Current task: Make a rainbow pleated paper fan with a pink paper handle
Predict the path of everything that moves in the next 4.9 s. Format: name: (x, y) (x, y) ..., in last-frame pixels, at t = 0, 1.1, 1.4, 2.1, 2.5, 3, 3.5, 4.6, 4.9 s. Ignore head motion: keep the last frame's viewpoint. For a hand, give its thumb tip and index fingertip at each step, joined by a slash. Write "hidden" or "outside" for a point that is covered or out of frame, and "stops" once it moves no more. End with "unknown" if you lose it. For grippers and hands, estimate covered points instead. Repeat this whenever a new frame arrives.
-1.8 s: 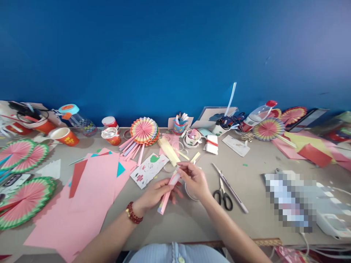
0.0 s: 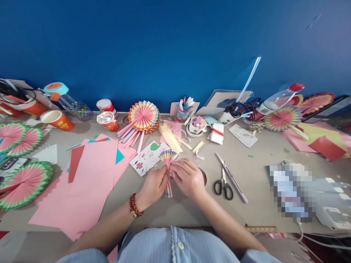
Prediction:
rainbow pleated paper fan: (168, 172) (169, 172) (169, 172) (169, 171) (169, 171) (167, 170) (167, 170) (164, 167) (164, 162)
left hand: (168, 172)/(169, 177) (168, 173)/(170, 177) (168, 172)/(170, 177) (168, 172)/(171, 176) (168, 172)/(170, 177) (170, 168)/(174, 171) (169, 167)/(175, 169) (164, 163)/(169, 161) (161, 159)/(171, 161)
right hand: (174, 170)/(167, 169) (175, 169)/(172, 173) (175, 170)/(170, 171) (174, 169)/(171, 172) (175, 169)/(172, 173) (202, 152)/(202, 152) (209, 150)/(209, 152) (166, 200)/(164, 179) (172, 182)/(169, 180)

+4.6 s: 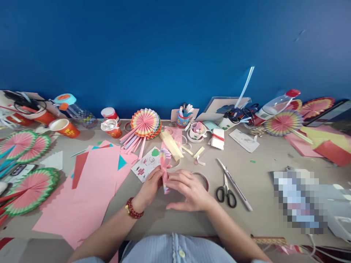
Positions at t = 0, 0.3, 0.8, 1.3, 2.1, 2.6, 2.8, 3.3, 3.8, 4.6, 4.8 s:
rainbow pleated paper fan: (165, 173) (164, 168) (164, 169) (166, 170) (171, 172) stops
left hand: (164, 169)/(170, 167) (161, 165)/(171, 167) (160, 163)/(167, 167) (162, 165)/(168, 169) (166, 169)/(170, 170) (170, 171)/(172, 174) (170, 173)/(173, 175) stops
right hand: (167, 207)/(165, 185) (173, 188)/(169, 186) (180, 187)/(177, 177) (180, 187)/(178, 178) (188, 175)/(187, 177) (189, 174)/(188, 176) (191, 172)/(189, 176) (189, 174)/(187, 173) (189, 175)/(186, 173) (186, 176)/(183, 175) (186, 176)/(184, 178)

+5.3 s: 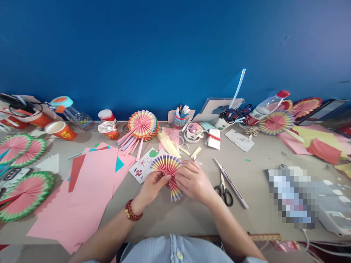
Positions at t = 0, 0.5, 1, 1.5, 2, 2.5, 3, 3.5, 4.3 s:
rainbow pleated paper fan: (168, 175) (167, 174) (167, 172) (164, 167) (160, 168) (160, 169) (165, 174) (166, 172) (167, 172)
left hand: (172, 175)/(171, 181) (167, 172)/(169, 176) (165, 171)/(168, 174) (163, 169)/(164, 173) (162, 168)/(162, 166) (161, 165)/(166, 163) (172, 184)/(172, 169) stops
right hand: (176, 177)/(175, 181) (177, 176)/(176, 176) (183, 174)/(180, 173) (184, 173)/(186, 155) (177, 176)/(177, 160) (176, 179)/(174, 165) (179, 170)/(182, 175) (180, 172)/(179, 171) (179, 171)/(179, 162)

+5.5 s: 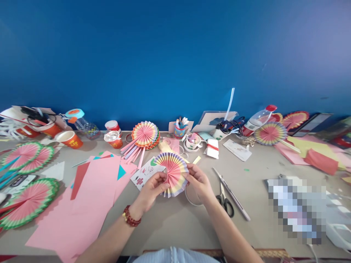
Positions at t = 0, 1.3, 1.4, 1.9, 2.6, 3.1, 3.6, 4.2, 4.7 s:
rainbow pleated paper fan: (171, 174) (177, 178) (179, 177) (179, 186) (174, 176) (177, 184) (173, 192) (167, 186) (167, 184)
left hand: (170, 183)/(168, 179) (160, 176)/(158, 175) (160, 177)/(158, 176) (156, 184)/(157, 174) (166, 178)/(166, 174) (173, 190)/(172, 179) (165, 190)/(169, 185) (163, 186)/(163, 181) (162, 183)/(162, 181)
right hand: (184, 173)/(183, 169) (190, 175)/(189, 172) (191, 175)/(190, 172) (188, 178)/(186, 172) (184, 182)/(182, 176) (183, 183)/(185, 176) (182, 185)/(183, 181) (182, 186)/(185, 180) (178, 184)/(180, 185)

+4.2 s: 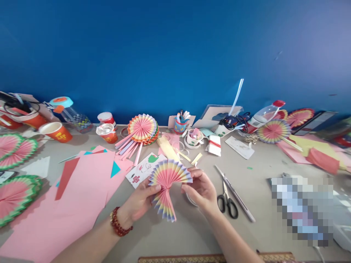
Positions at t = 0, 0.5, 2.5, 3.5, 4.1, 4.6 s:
rainbow pleated paper fan: (168, 186) (167, 184) (165, 182) (163, 178) (167, 183) (168, 185)
left hand: (162, 186)/(162, 180) (162, 182)/(161, 180) (159, 180)/(162, 180) (160, 178)/(161, 177) (161, 180)/(161, 181) (162, 183)/(162, 176)
right hand: (185, 186)/(188, 179) (180, 184)/(182, 185) (169, 201)/(171, 187) (168, 192)/(168, 189) (181, 186)/(179, 184) (179, 190)/(179, 181)

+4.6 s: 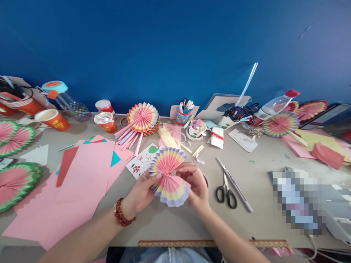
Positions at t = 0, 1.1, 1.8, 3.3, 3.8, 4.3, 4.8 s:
rainbow pleated paper fan: (169, 175) (169, 174) (172, 179) (170, 188) (169, 190) (171, 192) (171, 194)
left hand: (163, 173)/(163, 167) (161, 172)/(162, 167) (159, 177)/(160, 171) (165, 184)/(169, 185) (166, 186)/(170, 189) stops
right hand: (180, 181)/(181, 172) (173, 180)/(171, 176) (173, 184)/(173, 177) (176, 186)/(173, 186) (178, 187)/(177, 187) (181, 185)/(180, 188) (175, 185)/(176, 187)

